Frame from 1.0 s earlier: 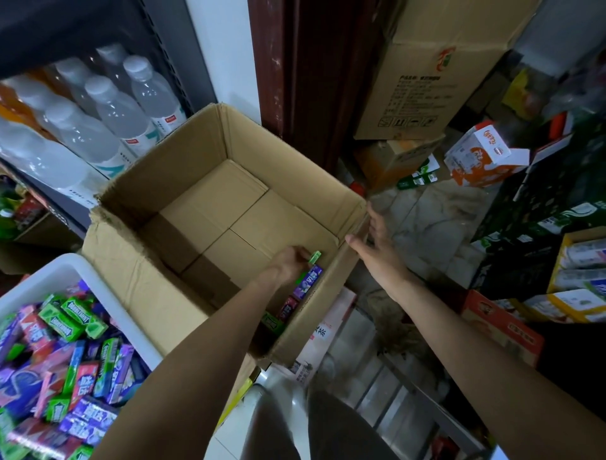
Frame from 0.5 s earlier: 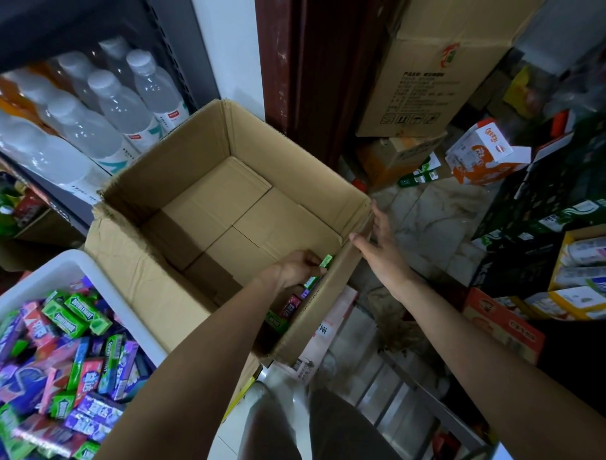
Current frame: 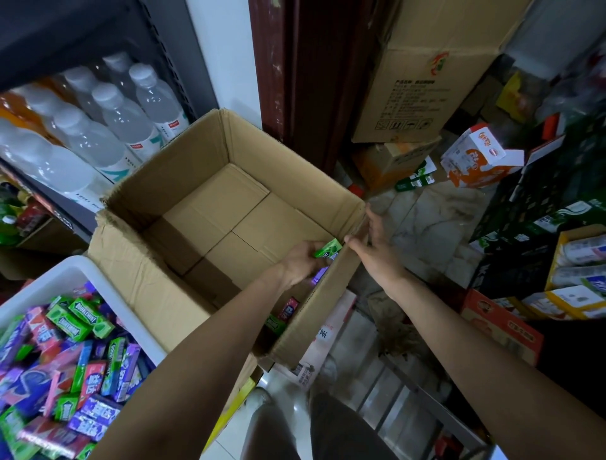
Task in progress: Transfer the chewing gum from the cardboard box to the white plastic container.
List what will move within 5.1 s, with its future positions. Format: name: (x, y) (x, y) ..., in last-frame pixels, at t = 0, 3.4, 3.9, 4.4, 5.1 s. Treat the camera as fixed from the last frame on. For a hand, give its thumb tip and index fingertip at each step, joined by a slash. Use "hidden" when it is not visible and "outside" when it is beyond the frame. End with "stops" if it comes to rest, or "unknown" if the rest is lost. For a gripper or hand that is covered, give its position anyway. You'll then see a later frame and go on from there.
bunch of green and purple gum packs: (326, 258) (353, 278) (354, 276) (308, 284) (69, 411)
bunch of green and pink gum packs: (282, 317) (290, 304) (287, 268) (269, 262) (36, 420)
left hand: (328, 261)/(332, 253) (292, 276)/(289, 273) (283, 267)/(281, 260) (265, 258)/(272, 264) (7, 449)/(4, 410)
right hand: (345, 235)/(366, 202) (331, 253)/(353, 234) (329, 253)/(352, 234) (299, 271)/(301, 251) (52, 440)/(68, 411)

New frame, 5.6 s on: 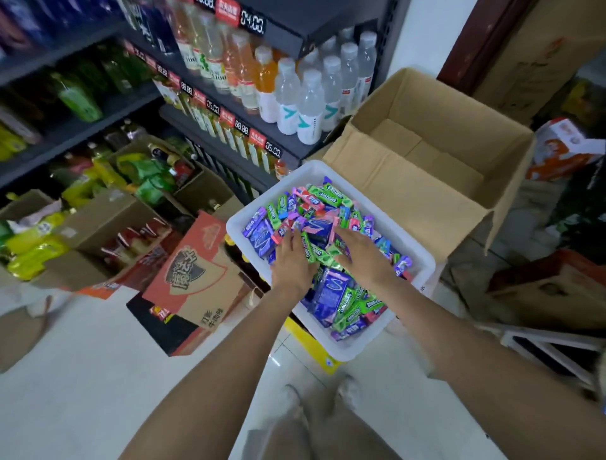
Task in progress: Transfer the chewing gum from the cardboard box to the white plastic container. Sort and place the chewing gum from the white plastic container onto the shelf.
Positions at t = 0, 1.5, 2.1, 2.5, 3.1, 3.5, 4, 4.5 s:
white plastic container of gum: (327, 258) (322, 268) (321, 265) (323, 263) (319, 310) (419, 377) outside outside
left hand: (315, 260)/(293, 226) (329, 265)/(296, 222) (292, 257)/(242, 259) (289, 246)/(241, 247) (287, 281)/(249, 263) (399, 321)/(354, 285) outside outside
right hand: (336, 255)/(335, 223) (349, 254)/(375, 224) (342, 252)/(377, 216) (346, 237)/(378, 225) (377, 287)/(387, 306) (522, 385)/(521, 413) outside outside

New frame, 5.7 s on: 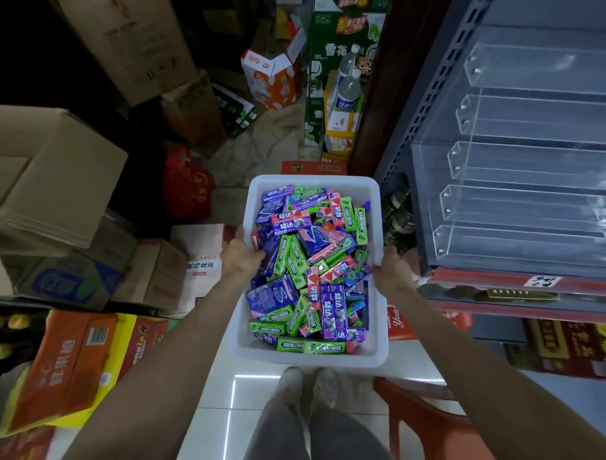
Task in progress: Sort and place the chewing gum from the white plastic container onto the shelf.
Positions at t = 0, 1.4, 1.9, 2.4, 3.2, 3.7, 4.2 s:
blue blueberry gum box: hidden hidden hidden (282, 216) (317, 181) (460, 100) (575, 29)
blue and pink strawberry gum box: (313, 239) (313, 239) (313, 239) (324, 220) (369, 185) (494, 128) outside
left hand: (263, 250)/(240, 230) (292, 236)/(291, 212) (264, 218)/(273, 211) (270, 220)/(273, 202) (298, 169)/(305, 154) (468, 106)/(442, 91) outside
right hand: (378, 266)/(384, 254) (318, 243)/(314, 217) (323, 249)/(324, 229) (314, 213)/(324, 211) (372, 178)/(383, 171) (517, 116)/(536, 98) outside

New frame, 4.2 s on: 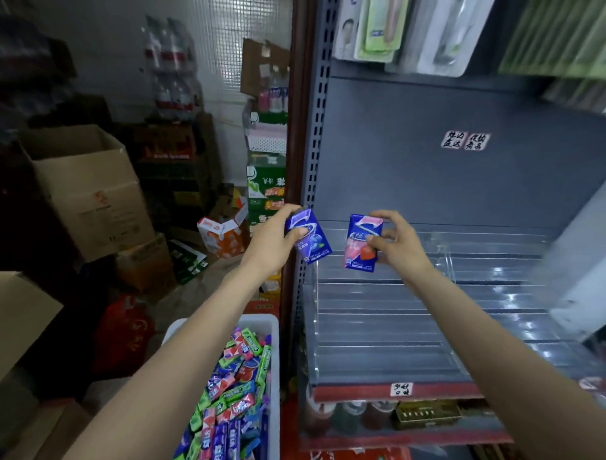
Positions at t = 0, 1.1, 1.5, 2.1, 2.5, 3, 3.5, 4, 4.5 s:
blue blueberry gum box: (309, 235) (302, 224) (297, 227) (302, 221) (325, 209) (317, 204) (315, 212) (314, 213) (322, 225)
blue and pink strawberry gum box: (363, 243) (338, 225) (334, 230) (338, 235) (337, 248) (337, 248) hidden hidden hidden
left hand: (306, 223)/(304, 205) (316, 216)/(309, 204) (313, 227)/(304, 214) (317, 232)/(303, 219) (345, 222)/(334, 207) (324, 239)/(314, 217) (322, 242)/(319, 216) (325, 233)/(317, 216) (334, 252)/(332, 243)
right hand: (367, 235)/(370, 215) (339, 215)/(337, 206) (336, 218)/(334, 202) (339, 229)/(340, 200) (354, 225)/(355, 205) (340, 219)/(344, 203) (338, 226)/(341, 204) (336, 230)/(338, 206) (347, 245)/(344, 231)

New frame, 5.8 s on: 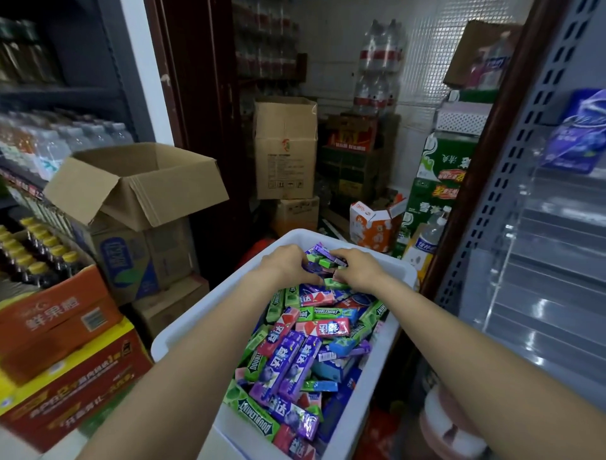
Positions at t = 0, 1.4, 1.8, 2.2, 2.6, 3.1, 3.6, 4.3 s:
blue and red watermelon gum box: hidden (316, 244) (305, 240) (380, 167) outside outside outside outside
blue and pink strawberry gum box: hidden (241, 321) (255, 302) (322, 180) (522, 84) outside outside outside
left hand: (324, 281)/(307, 277) (251, 312)/(254, 296) (254, 308)/(257, 277) (327, 165)/(315, 158) (547, 63)/(507, 68) outside outside outside
right hand: (335, 270)/(330, 247) (312, 237)/(318, 234) (305, 230)/(309, 225) (400, 160)/(396, 160) outside outside outside outside

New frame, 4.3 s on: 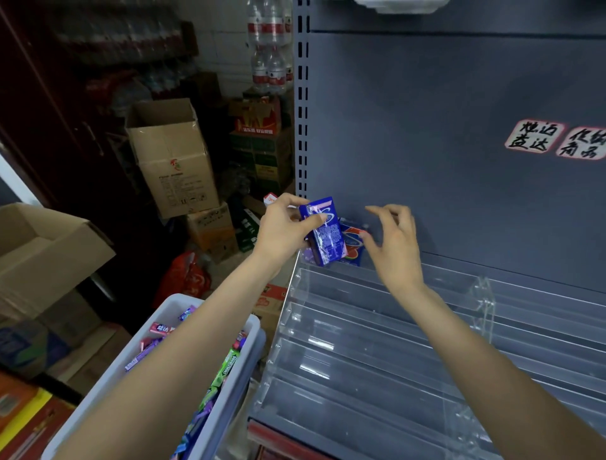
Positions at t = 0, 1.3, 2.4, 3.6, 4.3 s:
blue blueberry gum box: (308, 254) (325, 241) stops
blue and pink strawberry gum box: (323, 231) (355, 239) (355, 253) stops
purple gum stick pack: hidden hidden hidden (180, 310) (161, 315)
red and pink gum stick pack: hidden hidden hidden (207, 340) (189, 342)
left hand: (324, 213)/(309, 199) (322, 245)/(334, 211) (214, 277)/(219, 271) (186, 333)/(188, 322) (166, 327)/(158, 320)
right hand: (365, 230)/(369, 205) (367, 233)/(363, 211) (236, 277)/(230, 270) (212, 342)/(217, 318) (189, 319)/(196, 326)

